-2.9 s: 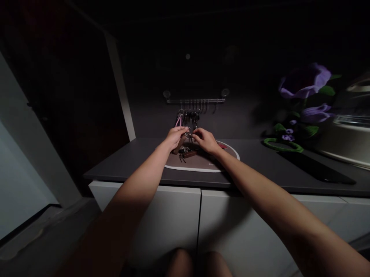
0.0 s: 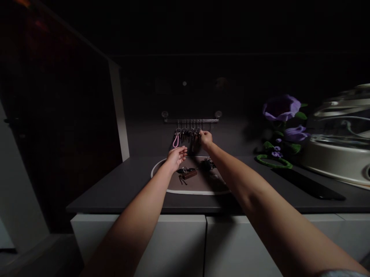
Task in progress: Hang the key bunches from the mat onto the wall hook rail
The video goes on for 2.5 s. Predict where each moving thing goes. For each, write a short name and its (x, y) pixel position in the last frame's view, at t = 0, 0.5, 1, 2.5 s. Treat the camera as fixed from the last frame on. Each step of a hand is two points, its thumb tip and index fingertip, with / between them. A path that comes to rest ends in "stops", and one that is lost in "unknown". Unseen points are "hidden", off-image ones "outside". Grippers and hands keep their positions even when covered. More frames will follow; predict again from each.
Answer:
left hand: (185, 147)/(185, 149) (183, 147)/(184, 148) (182, 147)/(183, 148) (186, 161)/(184, 162)

